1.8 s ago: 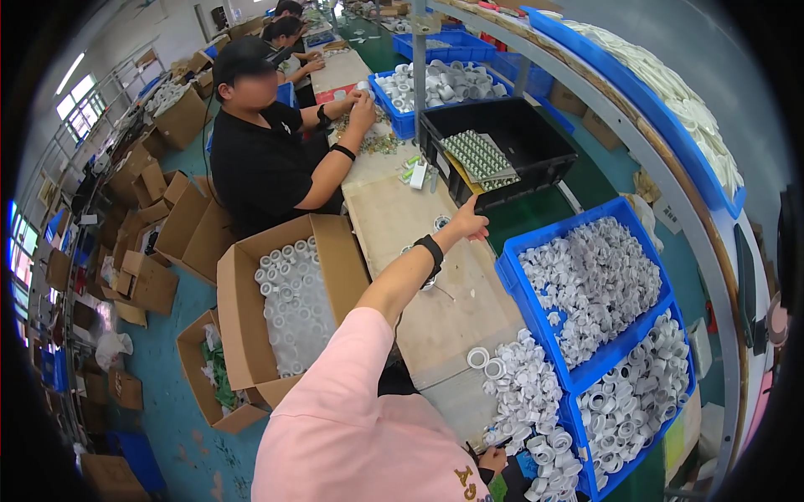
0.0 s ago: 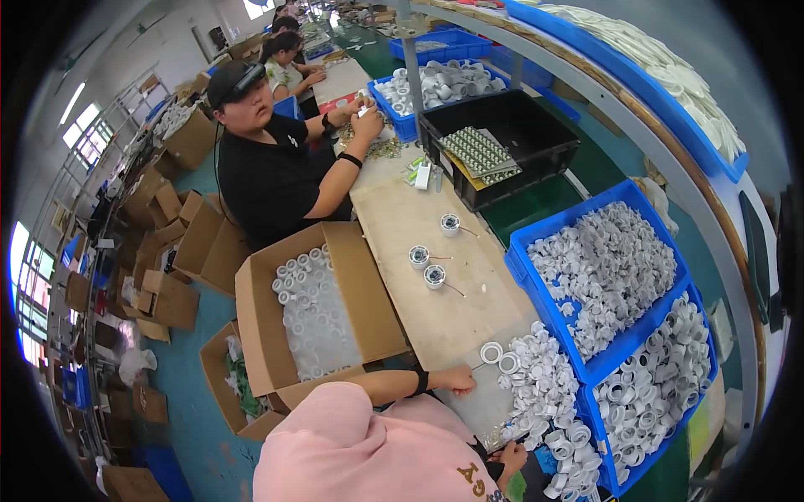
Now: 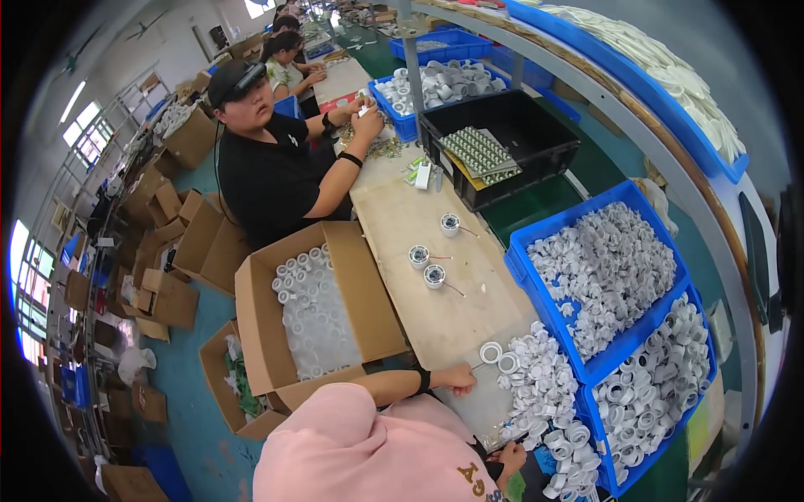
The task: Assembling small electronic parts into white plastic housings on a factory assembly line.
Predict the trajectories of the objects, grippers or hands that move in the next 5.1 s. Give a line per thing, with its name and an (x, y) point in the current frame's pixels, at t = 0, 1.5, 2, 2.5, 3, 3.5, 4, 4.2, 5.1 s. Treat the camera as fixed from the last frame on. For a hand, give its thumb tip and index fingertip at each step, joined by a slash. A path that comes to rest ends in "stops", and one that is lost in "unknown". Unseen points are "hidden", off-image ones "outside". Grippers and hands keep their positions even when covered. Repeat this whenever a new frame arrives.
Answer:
left hand: (471, 385)/(465, 391) (483, 380)/(471, 393) (479, 383)/(471, 392) (477, 388)/(469, 396) (487, 356)/(487, 346) (493, 375)/(498, 365) (497, 388)/(505, 372) (488, 382)/(499, 367) (468, 403)/(468, 400)
right hand: (512, 442)/(504, 449) (518, 445)/(508, 452) (518, 444)/(508, 450) (514, 447)/(504, 454) (504, 444)/(499, 449) (529, 482)/(525, 482) (504, 470)/(500, 472) stops

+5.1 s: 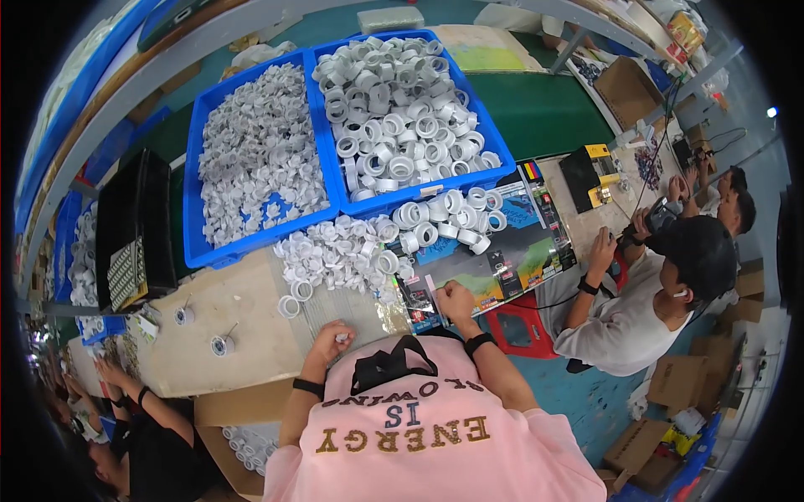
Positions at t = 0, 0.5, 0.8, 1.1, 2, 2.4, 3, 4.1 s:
left hand: (352, 330)/(350, 329) (339, 312)/(340, 324) (349, 312)/(351, 322) (356, 302)/(358, 314) (355, 303)/(359, 316) (356, 304)/(361, 315) (341, 312)/(344, 324) (357, 309)/(361, 318)
right hand: (442, 289)/(445, 292) (439, 287)/(443, 291) (443, 288)/(450, 292) (447, 274)/(455, 276) (412, 280)/(422, 293) (425, 292)/(433, 307) (406, 296)/(414, 316) (502, 239)/(515, 239)

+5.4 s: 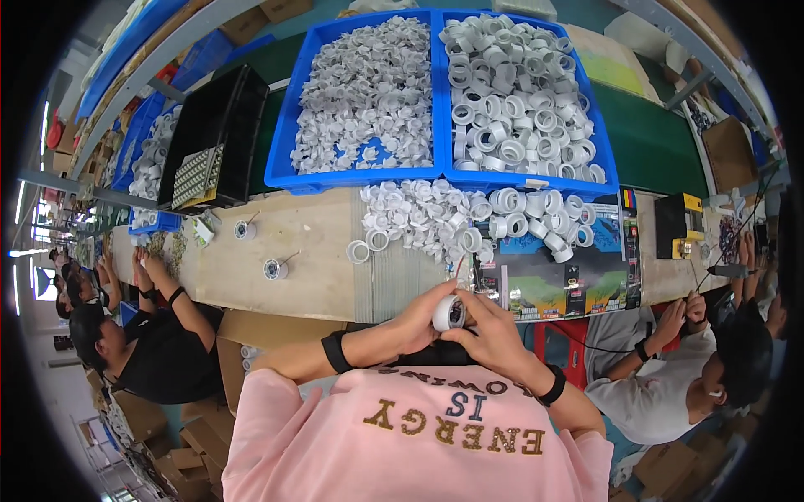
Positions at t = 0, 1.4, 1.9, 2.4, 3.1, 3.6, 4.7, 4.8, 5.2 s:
white housing with electronics and wire: (450, 314) (445, 286) (444, 299) (432, 300) (422, 269) (421, 283) (431, 287) stops
white plastic ring: hidden (423, 285) (424, 297) (412, 299) (418, 281) (413, 293) (420, 286) stops
left hand: (448, 277)/(469, 290) (426, 269)/(433, 271) (424, 284)/(434, 281) (409, 284)/(423, 281) (387, 248)/(422, 248) (386, 257)/(417, 271) (423, 276)/(429, 271) stops
right hand: (448, 335)/(460, 293) (449, 304)/(461, 272) (449, 316)/(456, 286) (433, 318)/(441, 286) (427, 299)/(442, 265) (422, 311)/(438, 280) (449, 272)/(445, 273) (447, 271)/(445, 274) (441, 265)/(437, 272)

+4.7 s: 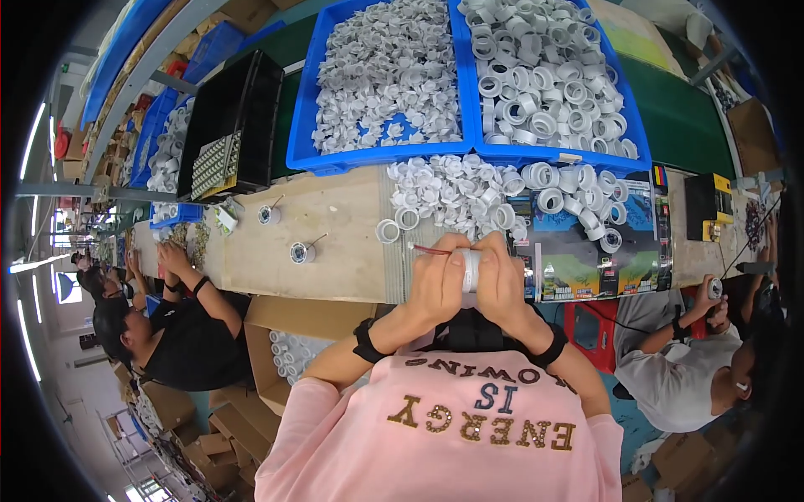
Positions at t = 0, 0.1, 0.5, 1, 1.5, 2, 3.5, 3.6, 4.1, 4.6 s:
white housing with electronics and wire: (474, 270) (472, 271) (469, 267) (352, 255) (296, 249) (286, 239) stops
white plastic ring: (465, 270) (465, 271) (461, 267) (349, 257) (295, 251) (286, 242) stops
white housing with electronics and wire: (611, 240) (611, 240) (611, 240) (611, 240) (611, 240) (604, 243) (499, 265) (484, 270) (471, 273) (468, 270)
small white plastic insert: hidden hidden hidden hidden hidden hidden (453, 251) (447, 263) (453, 275) hidden
left hand: (459, 255)/(464, 250) (460, 255)/(465, 250) (457, 253)/(459, 249) (353, 254)/(341, 258) (307, 241)/(291, 239) (389, 248)/(383, 230) (456, 253)/(456, 252) (459, 250)/(463, 250) (462, 247)/(487, 241) (459, 237)/(483, 244)
right hand: (486, 252)/(481, 252) (483, 250)/(481, 253) (475, 243)/(471, 250) (507, 261)/(504, 270) (586, 253)/(587, 254) (594, 249)/(617, 241) (497, 286)/(500, 252) (482, 294)/(489, 255) (467, 299)/(479, 257) (466, 298)/(477, 254)

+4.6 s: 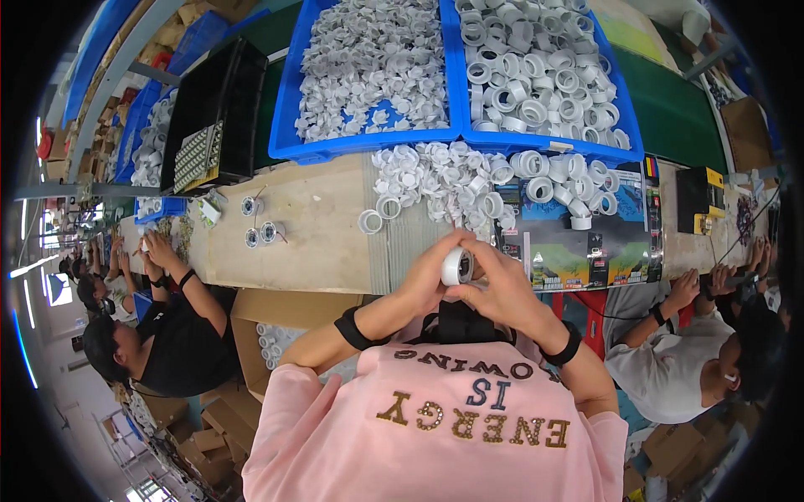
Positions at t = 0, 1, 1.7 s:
white housing with electronics and wire: (457, 266) (467, 268) (474, 272)
left hand: (447, 229)/(472, 236) (444, 235)/(456, 242) (450, 257)/(459, 252)
right hand: (455, 292)/(466, 248) (464, 282)/(483, 238) (472, 294)/(484, 255)

